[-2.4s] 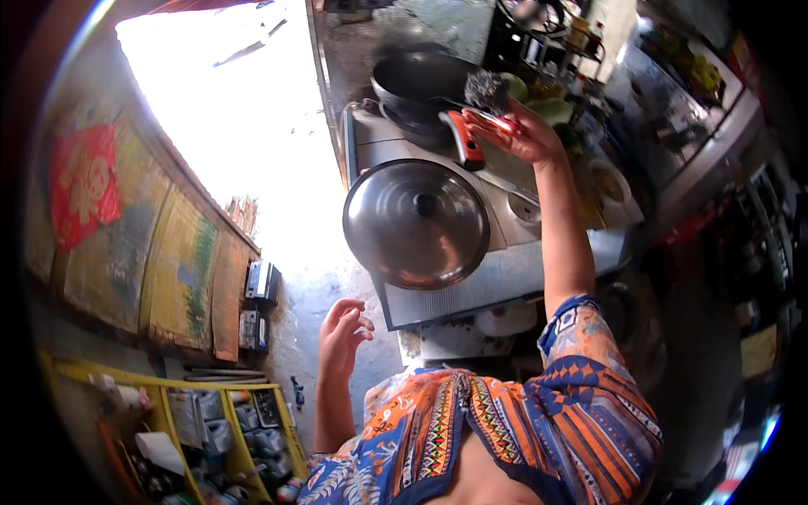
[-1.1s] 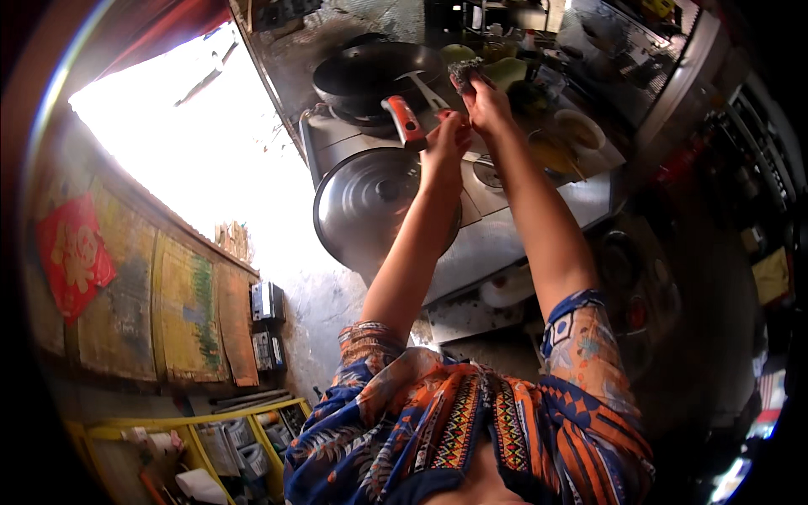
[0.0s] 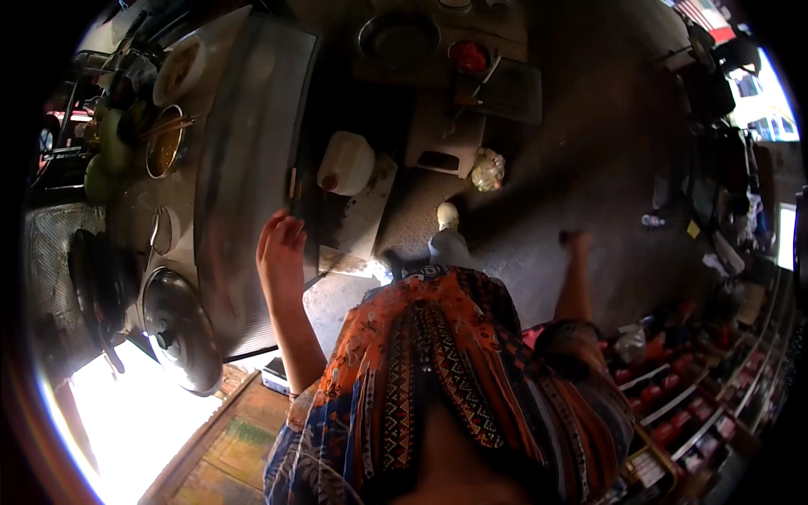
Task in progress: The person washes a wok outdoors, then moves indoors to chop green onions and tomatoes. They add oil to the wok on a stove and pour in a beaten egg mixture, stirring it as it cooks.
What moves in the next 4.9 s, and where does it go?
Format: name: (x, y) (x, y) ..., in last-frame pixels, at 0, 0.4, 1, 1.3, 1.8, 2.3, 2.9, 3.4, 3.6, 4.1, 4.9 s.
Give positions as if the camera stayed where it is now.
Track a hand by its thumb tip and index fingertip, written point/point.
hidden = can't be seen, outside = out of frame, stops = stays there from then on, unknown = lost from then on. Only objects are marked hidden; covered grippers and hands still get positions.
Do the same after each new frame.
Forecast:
steel wool scourer: (566, 237) (532, 231) (505, 114) (475, 55) (457, 56) stops
left hand: (278, 226)/(280, 210) (335, 202)/(333, 193) (365, 168)/(365, 167) (371, 177)/(371, 179) (388, 162)/(388, 165) (372, 127)/(371, 127) (366, 64)/(365, 64) (370, 65)/(374, 66) (368, 72)/(368, 71) (358, 69)/(360, 70) (370, 63)/(361, 73)
right hand: (581, 231)/(589, 229) (535, 224)/(536, 228) (504, 115)/(509, 114) (477, 60)/(481, 57) (377, 73)/(381, 68) (375, 84)/(378, 75) (375, 68)/(375, 62) (380, 67)/(382, 62) (381, 70)/(384, 66) (380, 69)/(375, 74) (379, 67)/(376, 76)

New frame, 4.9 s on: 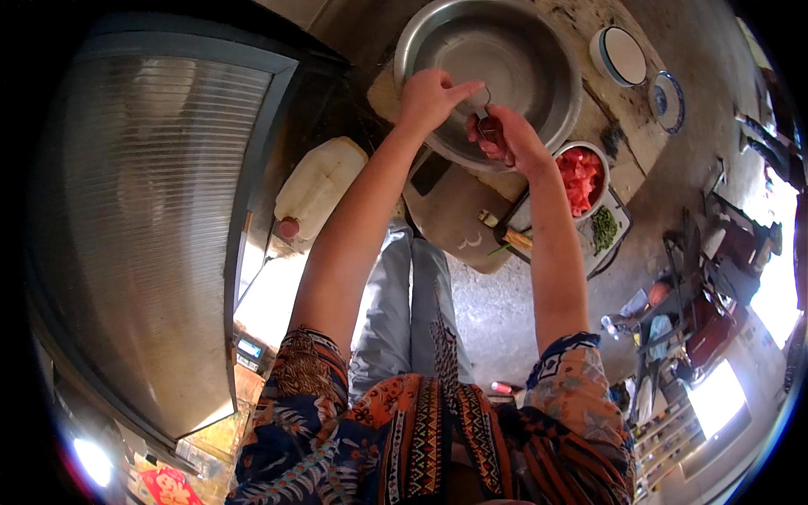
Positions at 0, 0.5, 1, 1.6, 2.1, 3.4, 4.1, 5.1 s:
metal vegetable peeler: (485, 107) (480, 92) (494, 91) (521, 79) (454, 35) hidden hidden hidden
left hand: (478, 90)/(450, 92) (436, 149)/(435, 123) (371, 304)/(364, 298) (373, 365)/(376, 370) (348, 341)/(353, 342) (291, 323)/(296, 324) (245, 369)/(249, 365) (129, 408)/(124, 399)
right hand: (491, 108)/(474, 125) (484, 101)/(492, 114) (489, 101)/(497, 104) (554, 35)/(515, 39) outside/(451, 18) unknown

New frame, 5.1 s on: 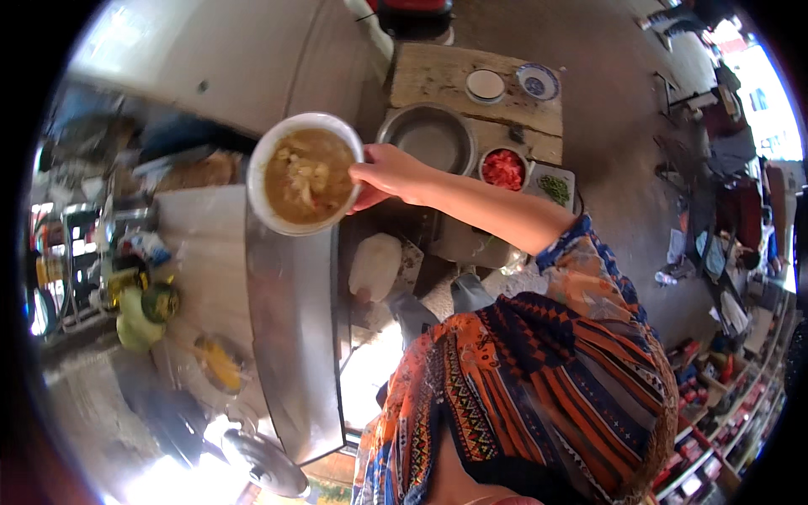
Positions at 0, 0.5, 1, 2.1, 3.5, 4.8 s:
white bowl of soup: (306, 173) (524, 131) (540, 135) (485, 266) stops
left hand: (247, 440)/(243, 435) (368, 374)/(370, 372) (387, 373)/(386, 370) (411, 415)/(409, 418) (180, 387)/(180, 387) (172, 415)/(170, 417)
right hand: (353, 177)/(346, 176) (532, 160)/(530, 158) (539, 162)/(539, 160) (507, 259)/(512, 253) (212, 469)/(213, 454) (213, 468)/(219, 459)

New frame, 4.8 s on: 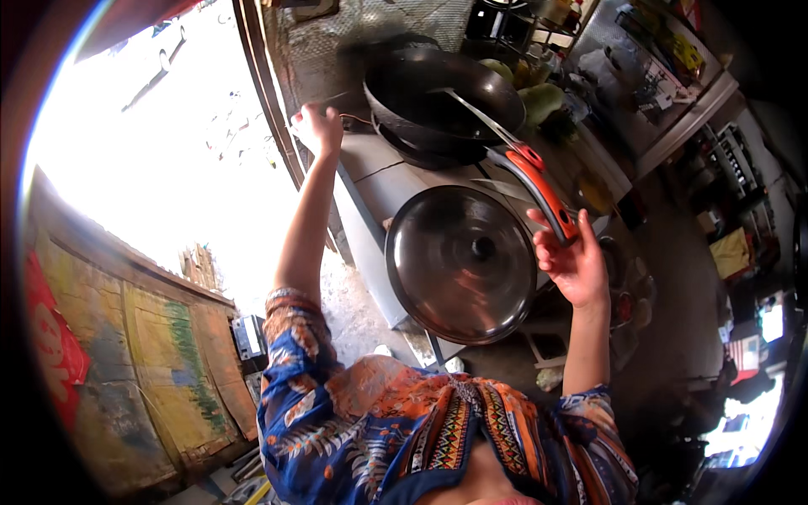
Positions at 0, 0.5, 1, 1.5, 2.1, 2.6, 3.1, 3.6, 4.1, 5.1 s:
metal spatula with red handle: (490, 124) (478, 104) (427, 158) (344, 257) (317, 471) (322, 468) (318, 466) (336, 473) (330, 471) (441, 128)
black wok with orange handle: (442, 96) (410, 86) (420, 82) (419, 81) (443, 80) (448, 82) (318, 59) (334, 55) (460, 72) (467, 101)
left hand: (337, 111)/(325, 107) (515, 156)/(500, 143) (426, 111)/(422, 107) (337, 356)/(329, 354) (345, 497)/(358, 491) (346, 493)/(358, 485) (345, 485)/(357, 479) (358, 489)/(368, 483) (352, 490)/(364, 484) (381, 221)/(359, 215)
right hand: (587, 211)/(536, 215) (528, 173)/(495, 185) (482, 134)/(469, 143) (505, 156)/(514, 161) (518, 144)/(528, 148) (533, 134)/(539, 137) (448, 227)/(450, 215) (436, 231)/(433, 219) (535, 145)/(539, 152) (547, 165)/(524, 166)

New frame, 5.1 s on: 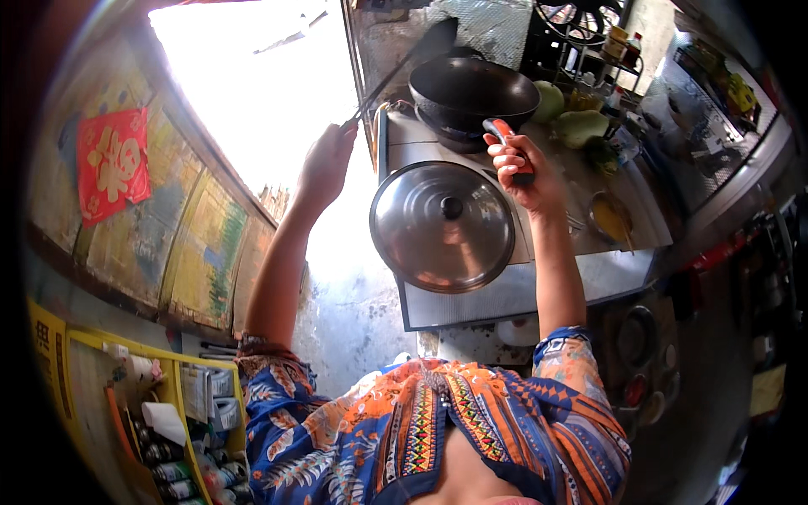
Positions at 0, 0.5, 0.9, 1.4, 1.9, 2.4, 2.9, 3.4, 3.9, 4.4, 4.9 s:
metal spatula with red handle: (389, 78) (442, 93) (436, 98) stops
black wok with orange handle: (472, 91) (476, 96) (476, 96) (476, 96) (476, 96) (476, 96) (476, 96) (476, 96) (485, 96) (480, 98) (494, 96)
steel wok lid with black knob: (442, 226) (442, 226) (442, 226) (442, 226) (454, 228) (559, 282) (655, 232) (641, 209) (628, 219) stops
left hand: (351, 132)/(350, 134) (403, 107)/(404, 92) (408, 116)/(399, 93) (351, 222)/(345, 208) (344, 396)/(343, 396) (338, 356)/(338, 359) (376, 371)/(377, 376) (457, 283)/(468, 280) (487, 150)/(496, 153) (491, 164)/(501, 168) (478, 165)/(495, 163)
right hand: (513, 137)/(492, 136) (557, 245)/(526, 248) (556, 392)/(548, 389) (505, 292)/(511, 279) (462, 219)/(471, 199) (577, 290)/(596, 274) (673, 219)/(682, 222) (654, 198)/(663, 202) (635, 201)/(647, 205) (614, 161)/(624, 173) (619, 166)/(623, 170)

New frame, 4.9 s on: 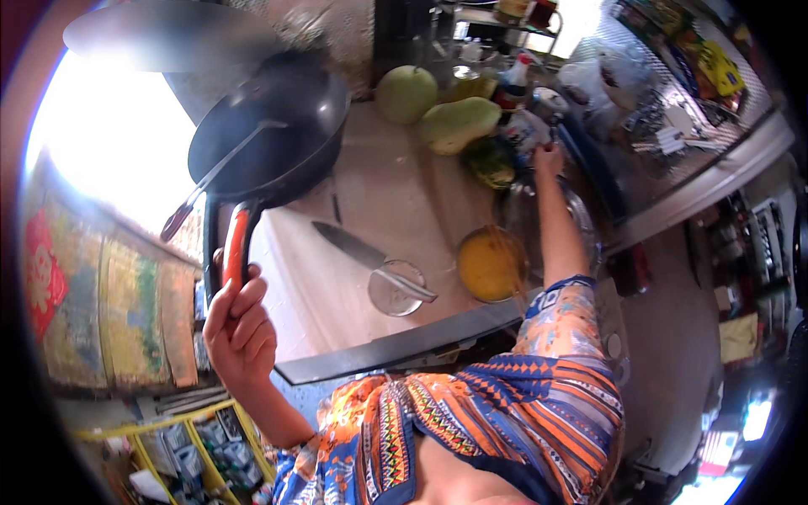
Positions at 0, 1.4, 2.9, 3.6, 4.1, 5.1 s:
black wok with orange handle: (269, 133) (148, 67) (148, 67) (148, 67) (148, 67) hidden
steel wok lid with black knob: (545, 227) (545, 227) (479, 308) (478, 419) (561, 311) (567, 300)
blue and white seasoning bag: (526, 131) hidden hidden (460, 11) (460, 11) hidden
left hand: (225, 285)/(248, 270) (393, 385)/(401, 373) (329, 396)/(334, 382) (458, 408)/(464, 405) (571, 312)/(570, 292) (510, 402)/(523, 397)
right hand: (535, 145)/(541, 147) (538, 394)/(534, 391) (461, 329)/(453, 333) (462, 474)/(448, 475) (486, 481)/(482, 474) (522, 410)/(515, 408)

